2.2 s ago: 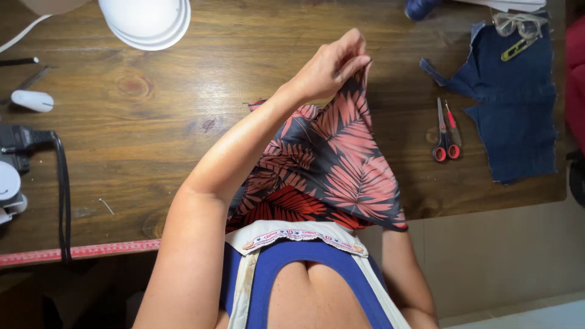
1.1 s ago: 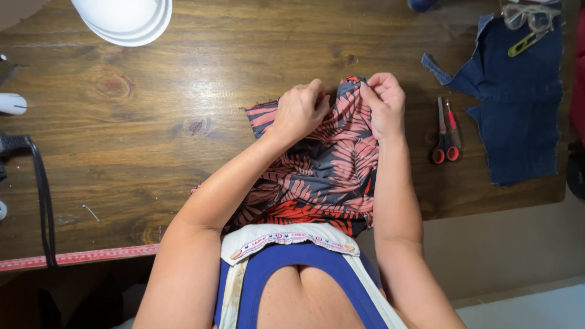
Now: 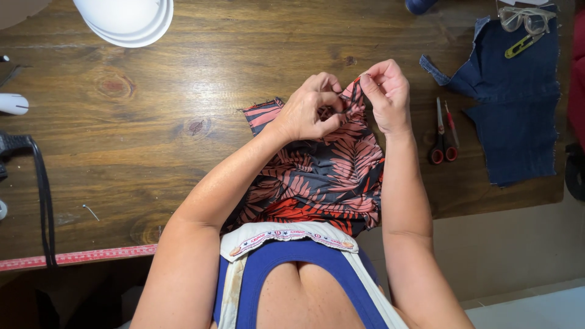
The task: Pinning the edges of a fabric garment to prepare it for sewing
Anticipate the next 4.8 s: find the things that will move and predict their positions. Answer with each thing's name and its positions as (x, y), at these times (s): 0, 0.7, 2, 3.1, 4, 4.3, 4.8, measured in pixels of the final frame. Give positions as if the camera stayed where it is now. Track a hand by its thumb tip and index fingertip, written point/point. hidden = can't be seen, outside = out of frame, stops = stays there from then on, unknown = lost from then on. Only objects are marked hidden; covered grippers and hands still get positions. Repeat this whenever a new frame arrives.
left hand: (343, 115)/(339, 113) (337, 81)/(335, 90) (322, 84)/(316, 79) (329, 77)/(341, 65) (355, 82)/(344, 82) (337, 80)/(338, 67) (349, 72)/(349, 74)
right hand: (361, 76)/(367, 76) (358, 77)/(366, 73) (357, 83)/(358, 77) (358, 71)/(359, 73) (361, 71)/(371, 62) (373, 141)/(378, 137) (371, 104)/(372, 97)

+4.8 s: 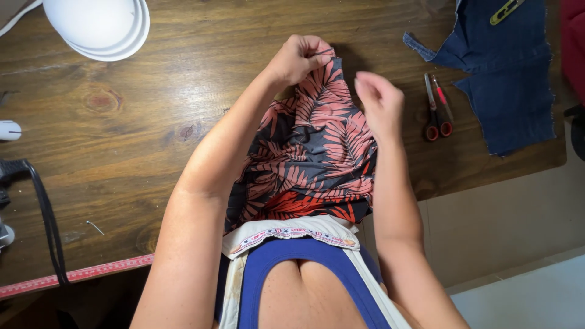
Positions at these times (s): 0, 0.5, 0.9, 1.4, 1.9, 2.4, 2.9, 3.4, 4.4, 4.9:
left hand: (331, 57)/(331, 58) (329, 49)/(334, 55) (325, 56)/(324, 57) (328, 61)/(328, 59) (319, 70)/(320, 51) (321, 68)/(313, 62) (316, 63)/(311, 54) (316, 63)/(318, 54) (327, 62)/(327, 59) (314, 57)/(317, 59)
right hand: (357, 85)/(357, 78) (344, 51)/(342, 52) (339, 54)/(338, 54) (330, 65)/(333, 58) (342, 61)/(344, 47) (342, 62)/(346, 59) (337, 68)/(342, 58) (334, 69)/(332, 58) (329, 64)/(325, 54) outside

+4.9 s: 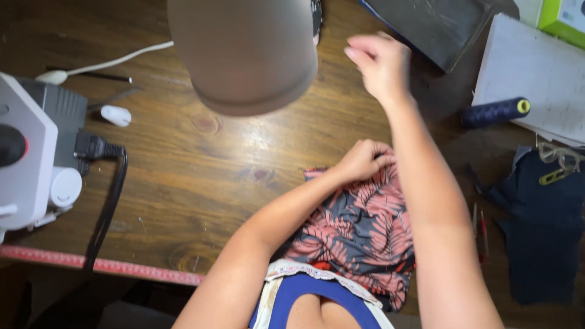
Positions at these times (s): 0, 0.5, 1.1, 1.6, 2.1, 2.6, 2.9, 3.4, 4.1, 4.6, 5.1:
red and black leaf-print garment: (356, 228) (350, 232) (365, 218) (361, 217) (364, 216) (366, 214) (366, 213) (364, 214) (360, 215) stops
left hand: (393, 157)/(394, 158) (387, 156)/(389, 152) (403, 155)/(409, 145) (408, 160)/(409, 147) (408, 164)/(409, 156) (411, 159)/(412, 156) (409, 160)/(411, 153) (407, 162)/(411, 151) (410, 164)/(410, 148) (404, 160)/(409, 145) (402, 159)/(406, 145)
right hand: (348, 49)/(349, 41) (332, 12)/(339, 14) (425, 161)/(423, 163) (421, 163)/(421, 164) (422, 162)/(422, 163) (428, 163)/(427, 163) (427, 160)/(426, 162) (425, 162)/(425, 164) (416, 161)/(416, 162) (415, 159)/(417, 160) (412, 158)/(417, 151)

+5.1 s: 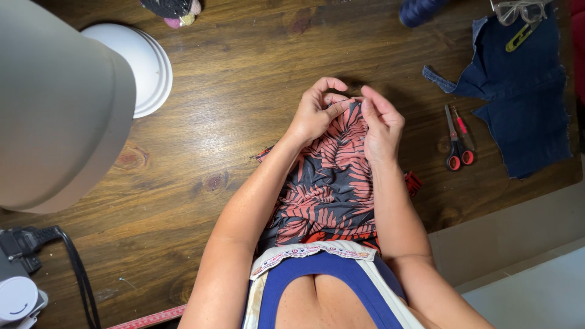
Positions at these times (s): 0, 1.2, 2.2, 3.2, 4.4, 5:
red and black leaf-print garment: (329, 183) (325, 192) (322, 203) (329, 187) stops
left hand: (351, 104)/(349, 87) (335, 108)/(332, 92) (329, 108)/(327, 89) (334, 107)/(330, 88) (338, 109)/(336, 91) (338, 108)/(333, 85)
right hand: (359, 100)/(362, 90) (264, 33)/(265, 18) unknown

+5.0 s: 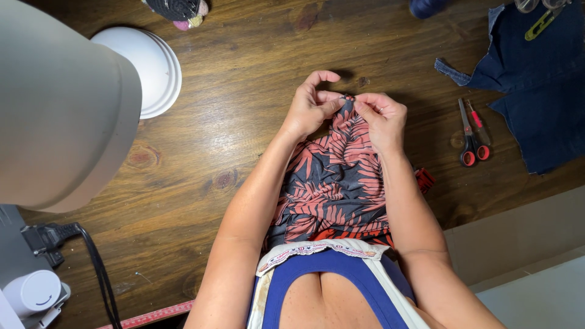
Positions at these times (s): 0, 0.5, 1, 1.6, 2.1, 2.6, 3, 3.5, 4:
red and black leaf-print garment: (335, 183) (322, 195) (324, 177) (332, 190) (332, 194) (339, 195) (337, 182) (337, 195) (329, 187)
left hand: (345, 102)/(340, 79) (289, 149)/(279, 126) (254, 115)/(255, 115) (311, 214)/(314, 216) (311, 207)/(307, 200) (332, 212)/(333, 211) (316, 181)/(303, 165) (302, 163)/(302, 164) (325, 203)/(323, 204)
right hand: (354, 101)/(357, 95) (359, 126)/(361, 101) (371, 84)/(375, 60) (364, 149)/(368, 152) (335, 192)/(333, 184) (362, 181)/(365, 180) (372, 178)/(370, 173) (323, 166)/(320, 165) (297, 135)/(295, 136)

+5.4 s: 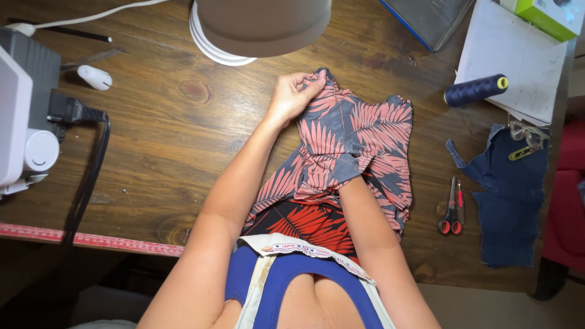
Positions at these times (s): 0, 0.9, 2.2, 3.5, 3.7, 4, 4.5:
red and black leaf-print garment: (336, 166) (328, 184) (325, 188) stops
left hand: (325, 77)/(322, 74) (330, 100)/(330, 88) (333, 108)/(336, 107) (323, 91)/(331, 96) (322, 89)/(330, 89) (327, 96)/(330, 87) (330, 94)/(332, 93)
right hand: (347, 191)/(345, 184) (380, 185)/(386, 170) (323, 99)/(323, 89) (331, 109)/(335, 99) (336, 104)/(339, 98) (342, 103)/(350, 92) (335, 108)/(343, 94)

